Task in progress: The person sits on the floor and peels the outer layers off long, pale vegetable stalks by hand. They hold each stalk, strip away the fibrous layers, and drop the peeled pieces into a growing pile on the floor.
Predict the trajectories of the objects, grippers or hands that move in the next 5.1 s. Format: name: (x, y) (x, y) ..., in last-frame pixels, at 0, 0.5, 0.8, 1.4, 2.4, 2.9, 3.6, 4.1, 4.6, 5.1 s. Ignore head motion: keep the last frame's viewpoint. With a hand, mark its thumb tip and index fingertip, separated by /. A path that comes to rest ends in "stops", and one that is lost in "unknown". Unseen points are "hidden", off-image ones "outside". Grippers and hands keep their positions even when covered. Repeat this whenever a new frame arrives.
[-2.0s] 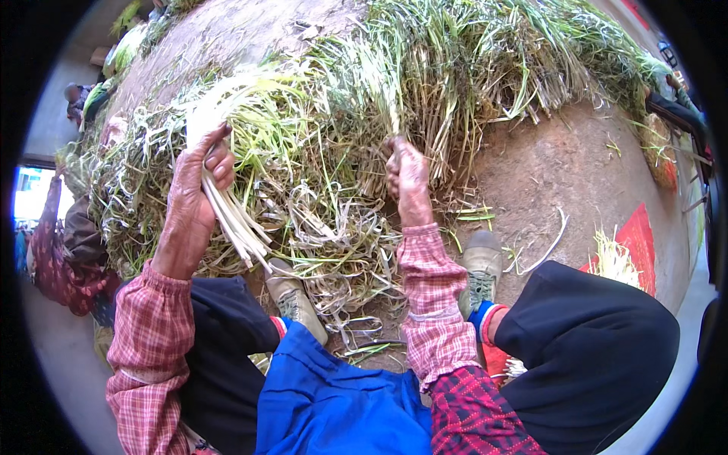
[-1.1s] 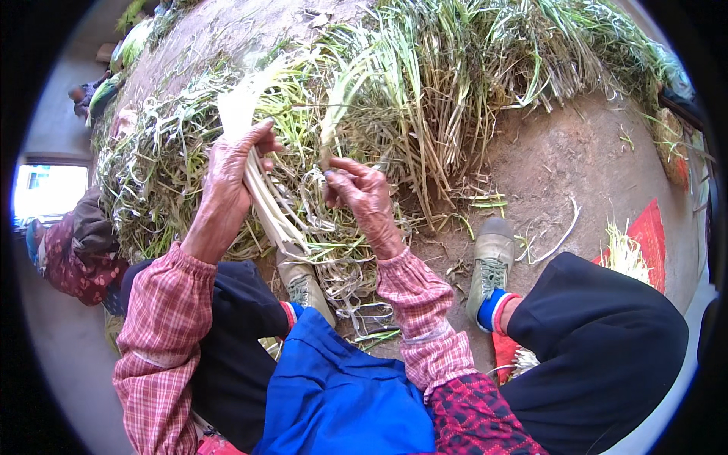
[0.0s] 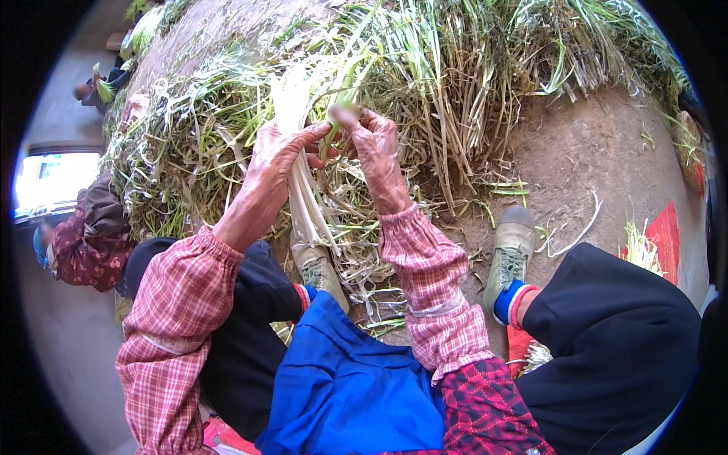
bundle of pale peeled stalks: (296, 154) (283, 159) (278, 156) (204, 120) (185, 116) (259, 136) (273, 150) stops
leafy green stalk: (328, 136) (327, 142) (313, 154) (264, 149) (259, 161) (303, 127) hidden hidden hidden hidden
leafy green stalk: hidden hidden hidden hidden hidden hidden (443, 106) (375, 132) (309, 146) (308, 141)
left hand: (325, 128)/(321, 124) (299, 122)/(299, 126) (293, 113)/(294, 112) (210, 78)/(209, 75) (190, 68)/(195, 61) (273, 105)/(271, 105) (286, 108)/(292, 110) (295, 103)/(296, 107) (298, 116)/(297, 109) (305, 113)/(299, 113)
right hand: (339, 112)/(333, 118) (353, 119)/(342, 117) (359, 124)/(346, 132) (339, 188)/(333, 199) (338, 181)/(333, 169) (316, 160)/(312, 170) (442, 120)/(453, 118) (367, 153)/(372, 155) (318, 188)/(325, 181) (315, 186)/(324, 183)

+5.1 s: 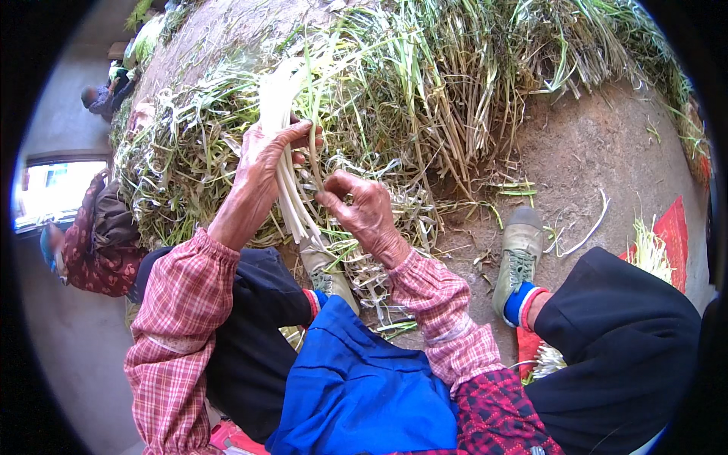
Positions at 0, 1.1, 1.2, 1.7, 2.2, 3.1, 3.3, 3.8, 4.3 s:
bundle of pale peeled stalks: (281, 159) (284, 153) (285, 153) (305, 155) (293, 157) (163, 121) (163, 129) (214, 124) (279, 162)
leafy green stalk: (313, 148) (346, 140) (347, 140) (345, 130) (331, 146) (244, 161) (245, 163) (294, 154) hidden
left hand: (309, 121)/(303, 121) (306, 119)/(304, 117) (302, 118)/(300, 117) (341, 137)/(338, 125) (320, 122)/(321, 118) (160, 78)/(165, 68) (161, 81)/(161, 72) (218, 80)/(223, 71) (296, 133)/(298, 127)
right hand: (321, 193)/(330, 189) (395, 141)/(382, 137) (400, 139)/(386, 134) (351, 125)/(346, 126) (349, 130)/(341, 133) (367, 273)/(362, 264) (364, 245)/(369, 247) (311, 192)/(307, 213) (337, 156)/(339, 168)

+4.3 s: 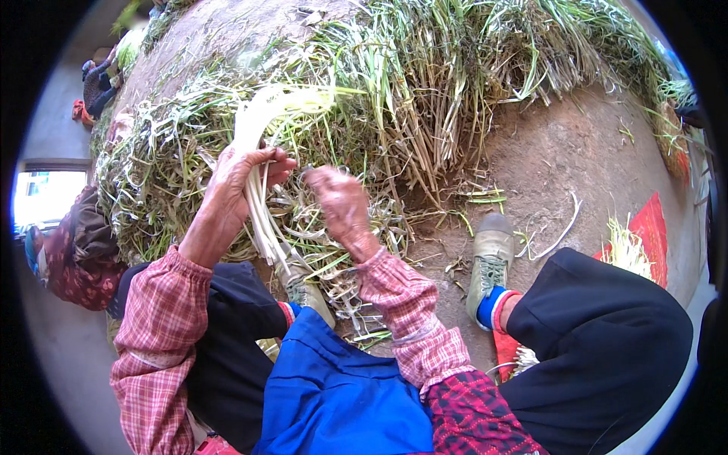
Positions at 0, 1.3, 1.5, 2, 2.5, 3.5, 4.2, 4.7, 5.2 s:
bundle of pale peeled stalks: (254, 176) (263, 166) (259, 171) (270, 175) (271, 176) (269, 178) (265, 165) (167, 135) (109, 128)
leafy green stalk: hidden (310, 170) (293, 170) (307, 160) (313, 168) (305, 180) (305, 179) (241, 173) (192, 152)
left hand: (269, 148)/(272, 142) (284, 133)/(280, 119) (281, 141)/(278, 130) (292, 151)/(291, 146) (293, 151)/(291, 146) (298, 155)/(296, 147) (294, 142)/(296, 140) (179, 89)/(178, 87) (109, 89)/(114, 79)
right hand: (309, 170)/(312, 182) (308, 199)/(316, 194) (294, 213)/(302, 203) (310, 155)/(309, 149) (343, 161)/(335, 159) (314, 163)/(291, 172) (326, 180)/(327, 182) (330, 241)/(327, 233) (342, 266)/(340, 261)

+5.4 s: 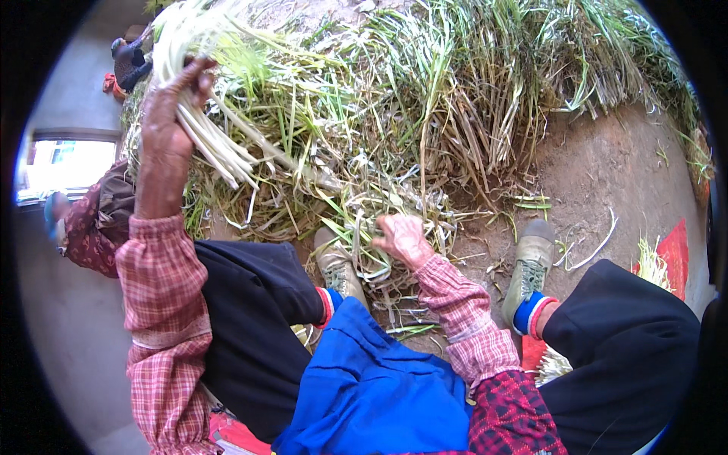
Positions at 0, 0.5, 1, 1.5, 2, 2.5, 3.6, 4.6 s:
bundle of pale peeled stalks: (185, 108) (244, 113) (298, 165) (300, 151) (310, 156) (314, 158) (294, 132) (315, 158)
leafy green stalk: (256, 136) (304, 151) (322, 157) hidden hidden hidden hidden hidden
leafy green stalk: (424, 134) (424, 134) (424, 134) (418, 132) (337, 156) (342, 156) (348, 145) (396, 160)
left hand: (196, 62)/(198, 58) (262, 77)/(264, 69) (324, 137)/(322, 133) (322, 115)/(322, 118) (340, 129)/(336, 126) (353, 137)/(340, 126) (320, 102)/(320, 101) (341, 127)/(340, 126)
right hand: (375, 233)/(381, 226) (320, 211)/(313, 217) (315, 178)/(307, 192) (412, 145)/(403, 153) (323, 215)/(324, 214) (335, 196)/(330, 200) (430, 170)/(419, 182) (421, 134)/(417, 130)

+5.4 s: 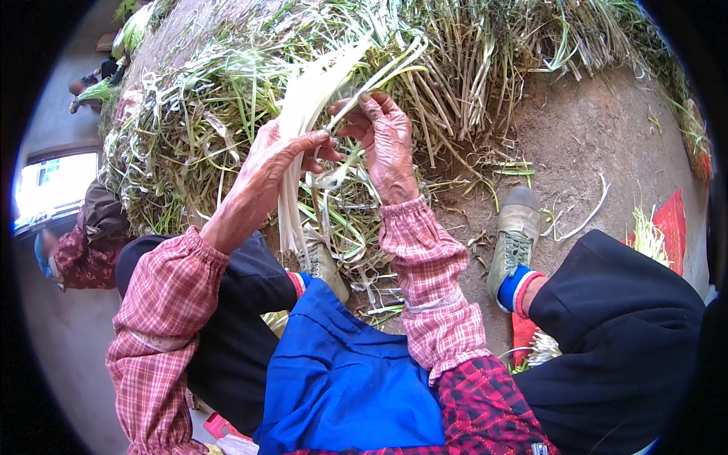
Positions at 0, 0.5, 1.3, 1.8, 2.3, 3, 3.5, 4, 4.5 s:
bundle of pale peeled stalks: (292, 154) (284, 158) (282, 157) (218, 121) (217, 111) (227, 117) (260, 134) (282, 145) (287, 151)
leafy green stalk: (336, 119) (320, 129) (317, 126) (260, 159) (267, 143) (254, 127) (305, 107) (334, 122) (331, 124)
left hand: (327, 132)/(329, 123) (317, 131)/(318, 122) (317, 125)/(319, 120) (240, 77)/(241, 71) (230, 65)/(235, 59) (245, 79)/(248, 69) (293, 109)/(287, 99) (322, 129)/(322, 118) (322, 132)/(320, 119)
right hand: (368, 97)/(359, 93) (439, 101)/(432, 100) (397, 106)/(380, 116) (312, 230)/(319, 234) (318, 149)/(303, 144) (281, 194)/(294, 193) (337, 98)/(325, 110) (352, 96)/(340, 114) (352, 102)/(350, 109)

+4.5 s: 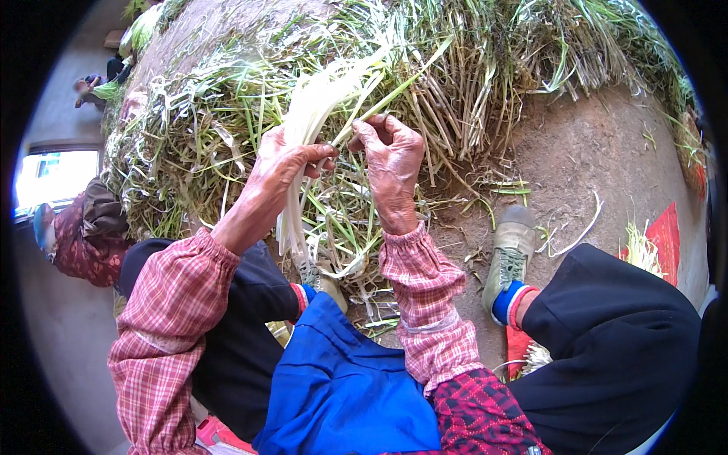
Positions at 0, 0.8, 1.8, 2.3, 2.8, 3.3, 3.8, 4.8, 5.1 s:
bundle of pale peeled stalks: (296, 165) (277, 152) (171, 123) (210, 111) (270, 138) (219, 121) (242, 123) (273, 140) (276, 141)
leafy green stalk: (339, 141) (315, 152) (246, 155) (290, 129) (290, 135) hidden hidden hidden hidden
leafy green stalk: hidden hidden hidden hidden hidden hidden (412, 95) (308, 138) (301, 143)
small metal blade: hidden hidden hidden hidden hidden (394, 129) (416, 120) hidden hidden
left hand: (331, 149)/(329, 136) (300, 112)/(300, 113) (181, 78)/(191, 71) (218, 67)/(224, 59) (290, 107)/(291, 102) (224, 86)/(228, 85) (252, 91)/(260, 83) (298, 119)/(299, 105) (312, 116)/(301, 117)
right hand: (360, 121)/(357, 128) (368, 122)/(358, 123) (370, 206)/(368, 198) (304, 173)/(309, 185) (308, 163)/(310, 154) (403, 130)/(408, 126) (415, 117)/(419, 118) (299, 204)/(300, 193) (296, 206)/(298, 193)

